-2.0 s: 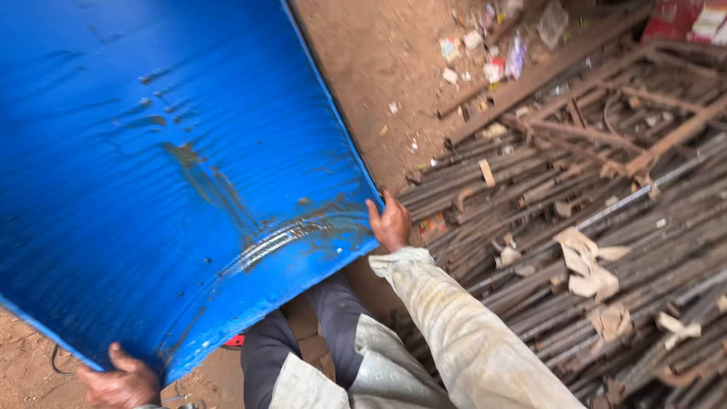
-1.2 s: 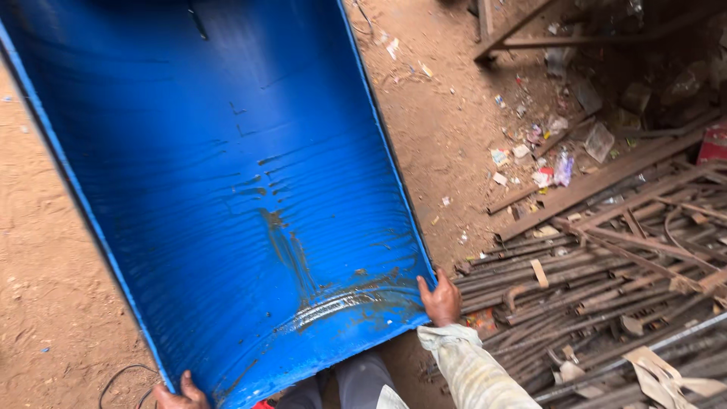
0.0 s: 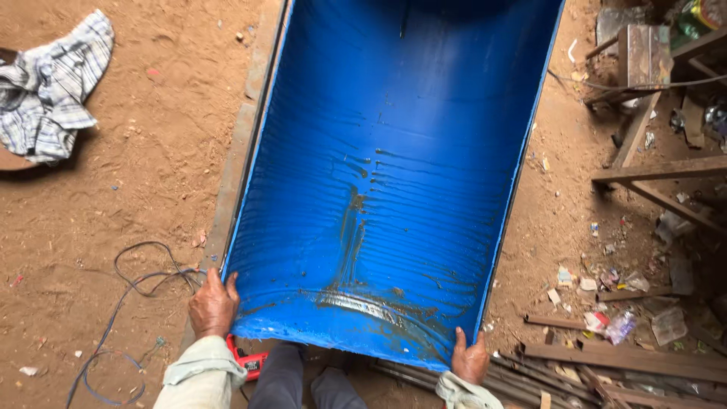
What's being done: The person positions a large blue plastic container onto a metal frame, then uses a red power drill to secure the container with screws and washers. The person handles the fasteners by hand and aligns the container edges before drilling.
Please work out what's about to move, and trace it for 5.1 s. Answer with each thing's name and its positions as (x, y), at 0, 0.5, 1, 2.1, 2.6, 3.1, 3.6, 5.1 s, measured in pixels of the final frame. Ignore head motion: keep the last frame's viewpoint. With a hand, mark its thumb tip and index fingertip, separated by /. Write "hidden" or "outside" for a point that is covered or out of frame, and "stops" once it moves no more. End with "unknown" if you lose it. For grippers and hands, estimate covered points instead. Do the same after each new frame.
large blue plastic half-barrel: (381, 142) (391, 145) (386, 151) (391, 157) (391, 153) (390, 152) (390, 150) (388, 170)
left hand: (236, 266)/(219, 270) (250, 260)/(231, 266) (251, 261)/(229, 250) (250, 261)/(230, 266) (249, 261)/(229, 264) (248, 261)/(230, 262) (248, 261)/(229, 263) (245, 273)/(232, 248)
right hand: (457, 318)/(481, 323) (459, 313)/(494, 315) (546, 215)/(647, 173) (462, 318)/(494, 325) (458, 317)/(493, 323) (457, 316)/(491, 323) (454, 316)/(490, 323) (465, 306)/(507, 313)

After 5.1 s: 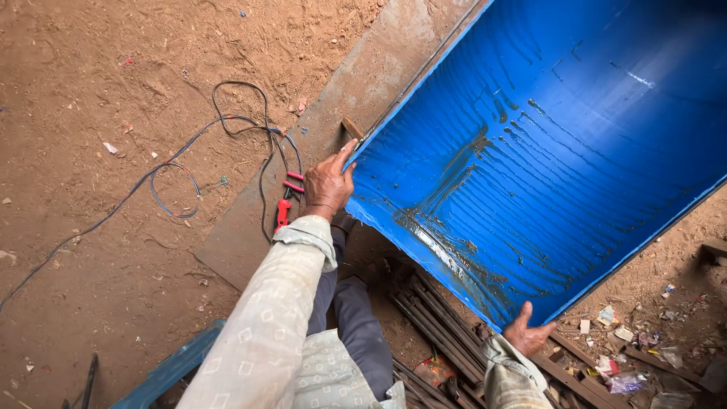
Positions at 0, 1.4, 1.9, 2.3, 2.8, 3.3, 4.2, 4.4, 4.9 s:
large blue plastic half-barrel: (551, 125) (525, 158) (523, 149) (533, 137) (554, 107) (561, 100) (590, 65) (595, 61) (594, 53)
left hand: (358, 160)/(359, 129) (328, 161)/(332, 134) (328, 163)/(332, 138) (332, 161)/(330, 139) (346, 154)/(326, 131) (407, 78)/(376, 75) outside outside outside
right hand: (531, 293)/(565, 320) (519, 319)/(523, 322) (519, 320)/(518, 324) (518, 318)/(519, 320) (519, 304)/(541, 314) (612, 225)/(611, 247) (720, 137)/(715, 171) (706, 146)/(700, 182) (703, 150)/(688, 181)

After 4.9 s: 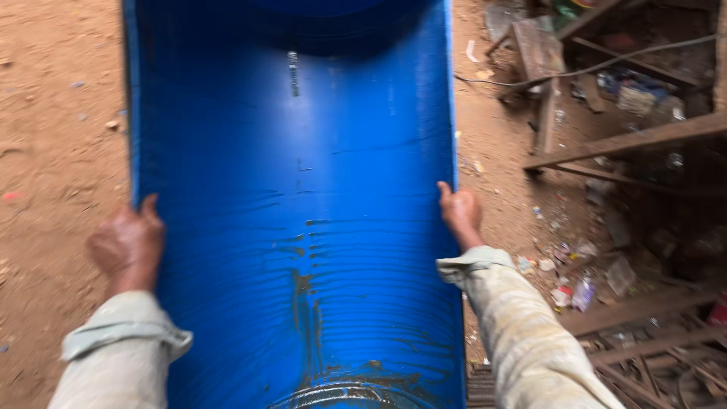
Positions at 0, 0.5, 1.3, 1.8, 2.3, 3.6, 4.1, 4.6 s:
large blue plastic half-barrel: (301, 193) (292, 192) (289, 187) (293, 185) (308, 193) (302, 200) (316, 241) (330, 252)
left hand: (156, 189)/(136, 220) (157, 196)/(134, 233) (157, 199)/(137, 237) (165, 200)/(136, 230) (167, 195)/(145, 221) (174, 202)/(133, 210) outside outside
right hand: (438, 178)/(453, 197) (439, 186)/(448, 201) (439, 190)/(448, 199) (440, 191)/(447, 200) (440, 186)/(454, 202) (437, 182)/(461, 183) (450, 360)/(470, 355) outside/(460, 387)

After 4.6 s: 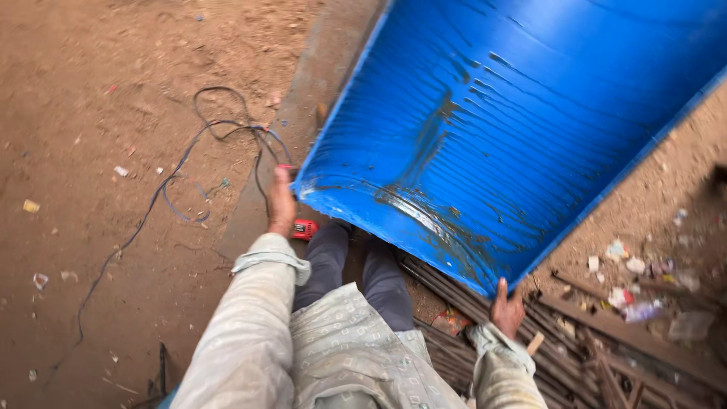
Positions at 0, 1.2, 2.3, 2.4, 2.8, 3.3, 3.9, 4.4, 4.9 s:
large blue plastic half-barrel: (505, 91) (572, 6) stops
left hand: (277, 146)/(307, 150) (231, 306)/(229, 298) (117, 259)/(111, 259) (110, 235)/(108, 240) outside outside outside outside unknown
right hand: (502, 266)/(523, 264) (487, 267)/(506, 257) (391, 201)/(422, 193) (390, 180)/(420, 173) (393, 42)/(426, 42) outside outside outside outside

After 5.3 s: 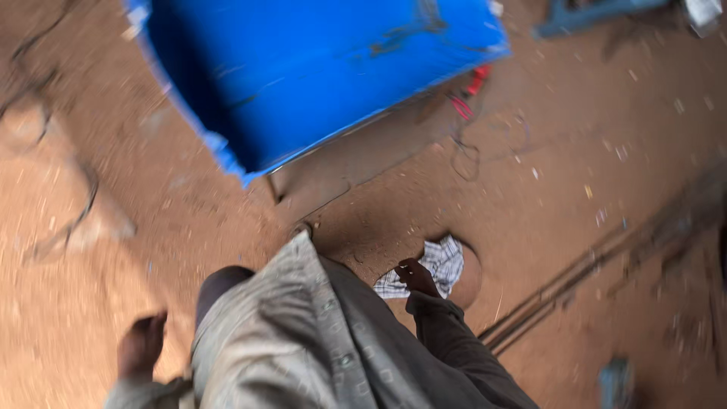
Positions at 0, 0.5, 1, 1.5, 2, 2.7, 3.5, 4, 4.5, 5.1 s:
large blue plastic half-barrel: (318, 57) (318, 57) (318, 57) (318, 57) (291, 77) (296, 83) (298, 87) (302, 80) (298, 76) (265, 58)
left hand: (173, 287)/(167, 299) (113, 209)/(94, 209) (94, 156)/(84, 150) (91, 24)/(62, 7) outside (134, 2)/outside (142, 9)/(138, 7) (143, 8)/(136, 2) (142, 7)/outside (134, 2)/outside
right hand: (384, 258)/(389, 250) (331, 288)/(339, 288) (277, 325)/(284, 329) (253, 205)/(264, 210) (267, 198)/(271, 216) (266, 212)/(268, 218) (264, 214)/(264, 226) (265, 210)/(265, 221) (263, 203)/(261, 213) (256, 185)/(246, 194)

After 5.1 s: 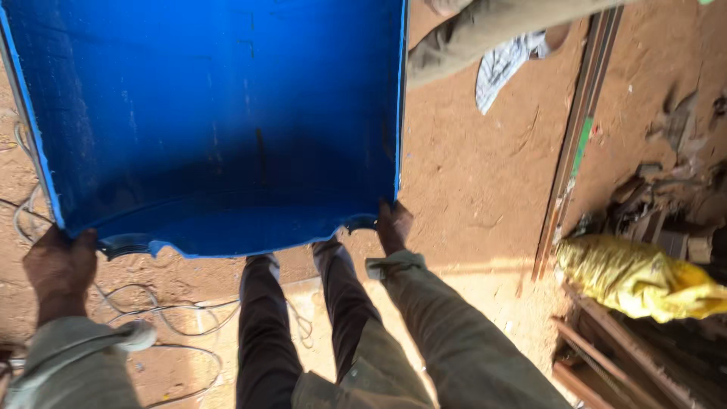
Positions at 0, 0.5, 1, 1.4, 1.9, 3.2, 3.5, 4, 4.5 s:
large blue plastic half-barrel: (227, 91) (230, 93) (220, 6) outside (230, 2) (240, 11) (228, 22) (210, 31) (227, 29)
left hand: (102, 220)/(83, 214) (96, 227)/(80, 217) (98, 182)/(69, 206) (93, 187)/(73, 208) (92, 185)/(76, 203) (90, 183)/(79, 196) (91, 195)/(19, 203) (104, 211)/(51, 224) (102, 195)/(89, 179)
right hand: (381, 191)/(379, 202) (378, 193)/(379, 201) (372, 170)/(385, 179) (376, 172)/(380, 189) (377, 168)/(386, 183) (379, 167)/(390, 182) (382, 162)/(395, 177) (373, 158)/(395, 171) (375, 167)/(395, 172)

